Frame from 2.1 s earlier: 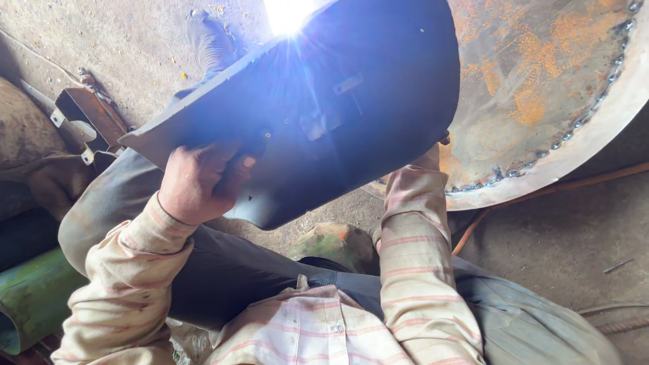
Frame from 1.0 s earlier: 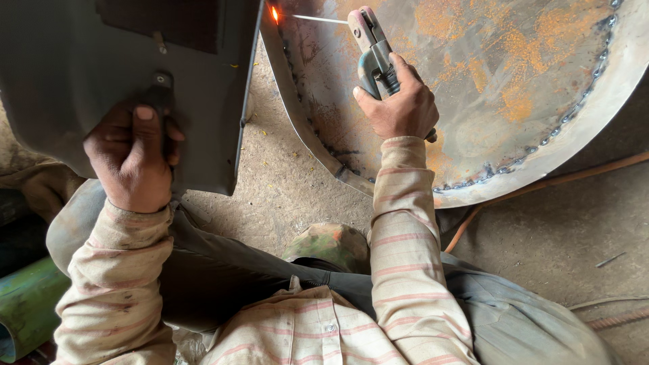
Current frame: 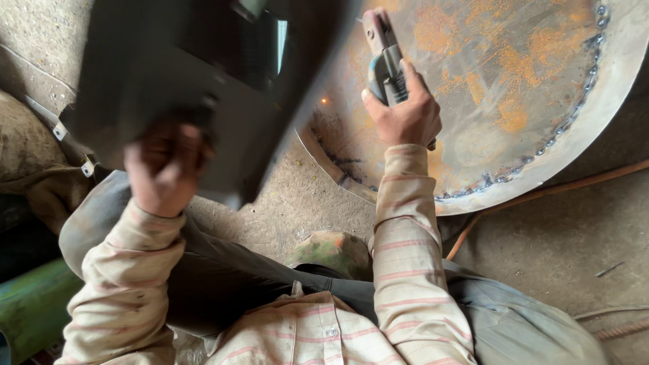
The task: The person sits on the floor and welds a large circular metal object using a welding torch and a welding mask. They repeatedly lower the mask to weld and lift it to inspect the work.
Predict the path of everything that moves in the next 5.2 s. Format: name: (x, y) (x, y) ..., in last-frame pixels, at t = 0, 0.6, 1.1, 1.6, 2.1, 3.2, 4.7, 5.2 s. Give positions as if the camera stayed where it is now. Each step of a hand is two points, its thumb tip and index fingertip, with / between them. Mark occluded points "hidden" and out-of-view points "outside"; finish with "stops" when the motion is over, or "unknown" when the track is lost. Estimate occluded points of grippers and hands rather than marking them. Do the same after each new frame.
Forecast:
black handheld welding mask: (208, 81) (137, 96) (179, 98) (138, 98) (161, 106) (185, 128) (281, 127) (175, 118)
welding torch (electrode holder) with orange cable: (389, 66) (385, 72) (382, 68) (389, 67) (383, 74) (408, 84) hidden (396, 85)
left hand: (192, 125)/(206, 145) (140, 125)/(162, 139) (188, 136)/(202, 135) (131, 119)/(156, 132) (151, 122)/(166, 138) (191, 148)/(206, 153) (233, 172)/(231, 174) (183, 144)/(197, 158)
right hand: (364, 88)/(398, 56) (362, 98)/(397, 65) (357, 96)/(393, 63) (364, 92)/(403, 58) (359, 97)/(395, 63) (386, 104)/(421, 71) (384, 112)/(419, 80) (374, 111)/(405, 78)

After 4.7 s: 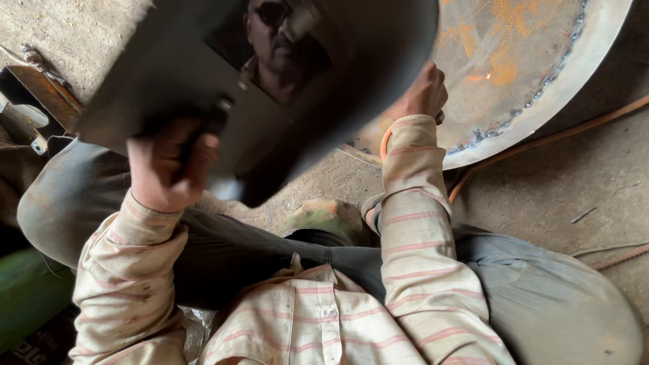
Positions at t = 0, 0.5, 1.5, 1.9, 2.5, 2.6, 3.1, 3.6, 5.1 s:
black handheld welding mask: (264, 81) (141, 69) (271, 79) (118, 64) (270, 80) (289, 85) (293, 78) (117, 52) (294, 72)
left hand: (214, 131)/(212, 135) (154, 99)/(171, 118) (223, 129)/(221, 132) (129, 92)/(153, 103) (228, 128)/(225, 132) (237, 136)/(231, 139) (236, 133)/(232, 130) (136, 89)/(159, 103) (231, 133)/(229, 131)
right hand: (369, 71)/(402, 37) (358, 70)/(388, 33) (377, 62)/(391, 63) (354, 63)/(385, 26) (362, 68)/(388, 47) (366, 66)/(392, 45) (365, 60)/(389, 40) (351, 59)/(383, 25) (365, 63)/(393, 39)

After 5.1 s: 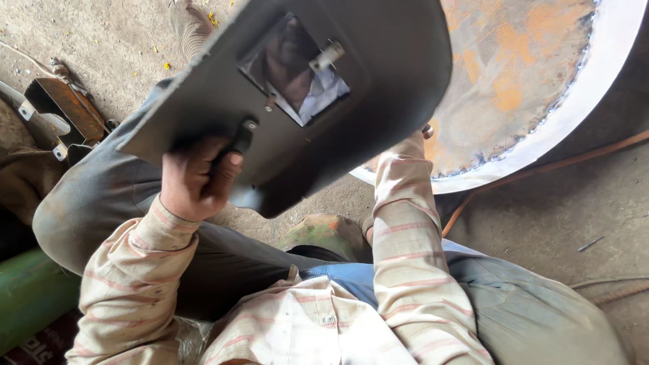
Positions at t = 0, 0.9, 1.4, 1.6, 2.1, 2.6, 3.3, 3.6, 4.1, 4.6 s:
black handheld welding mask: (299, 96) (138, 68) (148, 70) (176, 77) (308, 106) (295, 96) (142, 72) (220, 84) (303, 116) (247, 88)
welding torch (electrode holder) with orange cable: hidden (370, 55) (368, 57) (368, 56) hidden hidden (370, 62) (368, 63) (382, 74) (396, 85)
left hand: (237, 152)/(235, 149) (151, 113)/(177, 127) (164, 118)/(181, 123) (184, 124)/(197, 126) (247, 158)/(242, 158) (234, 150)/(230, 150) (155, 106)/(176, 131) (198, 122)/(203, 140) (238, 156)/(233, 155) (204, 131)/(207, 142)
right hand: (372, 84)/(400, 62) (347, 82)/(383, 47) (345, 83)/(382, 48) (345, 83)/(381, 49) (357, 80)/(388, 53) (360, 86)/(391, 60) (348, 89)/(381, 55) (351, 90)/(379, 57) (362, 87)/(383, 68) (365, 82)/(385, 69)

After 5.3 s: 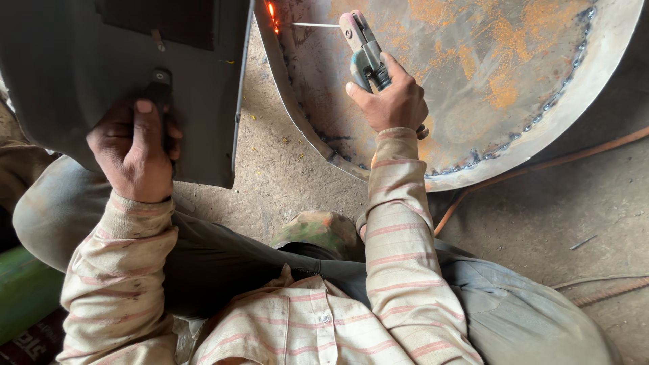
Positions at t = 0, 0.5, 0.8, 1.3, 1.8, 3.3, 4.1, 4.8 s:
black handheld welding mask: (137, 66) (291, 102) (293, 98) (135, 67) (135, 77) (111, 95) (151, 93) (151, 83)
welding torch (electrode holder) with orange cable: (368, 61) (374, 58) (377, 57) (383, 54) (372, 58) (570, 71) (377, 113) (360, 109)
left hand: (146, 98)/(166, 121) (240, 145)/(232, 142) (240, 146)/(231, 141) (147, 96)/(171, 118) (147, 101)/(169, 123) (109, 126)/(140, 135) (151, 159)/(172, 165) (162, 156)/(177, 160)
right hand: (348, 85)/(375, 56) (364, 78)/(384, 77) (365, 81)/(385, 72) (361, 80)/(387, 52) (352, 86)/(380, 55) outside/(591, 39) (353, 131)/(392, 112) (341, 129)/(370, 105)

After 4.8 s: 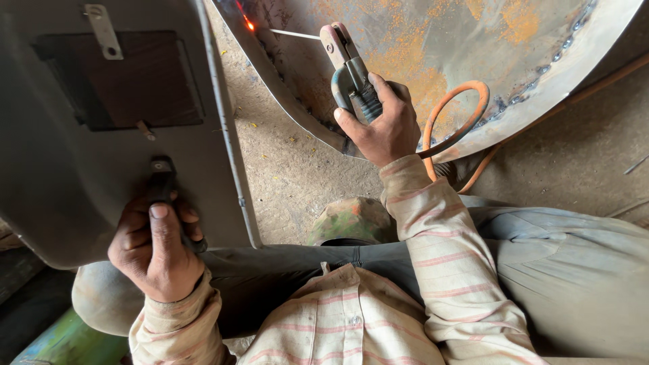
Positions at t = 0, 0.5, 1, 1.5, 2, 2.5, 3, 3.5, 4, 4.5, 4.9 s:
black handheld welding mask: (122, 132) (297, 129) (290, 123) (91, 124) (271, 125) (298, 126) (93, 129) (120, 127) (308, 133) (192, 121) (105, 125)
welding torch (electrode holder) with orange cable: (354, 83) (353, 82) (352, 81) (352, 80) (353, 80) (354, 79) (355, 79) (355, 81) (366, 90) (376, 98) (361, 84)
left hand: (161, 204)/(178, 201) (248, 215)/(241, 207) (236, 212)/(228, 206) (142, 205)/(160, 200) (234, 207)/(230, 207) (246, 210)/(237, 205) (150, 209)/(165, 204) (168, 210)/(179, 207) (250, 220)/(242, 216) (205, 210)/(205, 201) (145, 203)/(164, 206)
right hand: (339, 113)/(363, 75) (349, 114)/(360, 78) (361, 105)/(369, 75) (338, 112)/(367, 73) (344, 110)/(365, 70) (343, 110)/(362, 70) (343, 114)/(367, 80) (342, 113)/(367, 80) (346, 112)/(366, 82) (353, 107)/(373, 78) (347, 108)/(372, 79)

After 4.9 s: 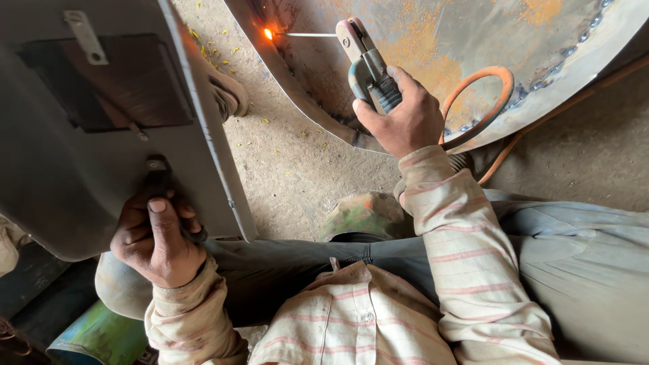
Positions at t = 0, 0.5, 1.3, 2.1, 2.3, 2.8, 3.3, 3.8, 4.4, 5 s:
black handheld welding mask: (117, 122) (254, 125) (174, 119) (291, 127) (317, 131) (253, 119) (115, 122) (315, 130) (302, 122) (105, 122)
left hand: (156, 197)/(175, 201) (231, 203)/(230, 203) (202, 203)/(212, 200) (245, 209)/(243, 206) (261, 213)/(254, 209) (229, 207)/(231, 205) (164, 202)/(182, 199) (258, 215)/(253, 210) (249, 210)/(245, 207) (150, 200)/(173, 196)
right hand: (357, 100)/(383, 69) (360, 106)/(376, 86) (363, 101)/(379, 82) (363, 108)/(378, 84) (364, 109)/(379, 85) (366, 107)/(380, 84) (353, 103)/(375, 72) (360, 106)/(376, 78) (365, 108)/(381, 81) (355, 106)/(384, 71)

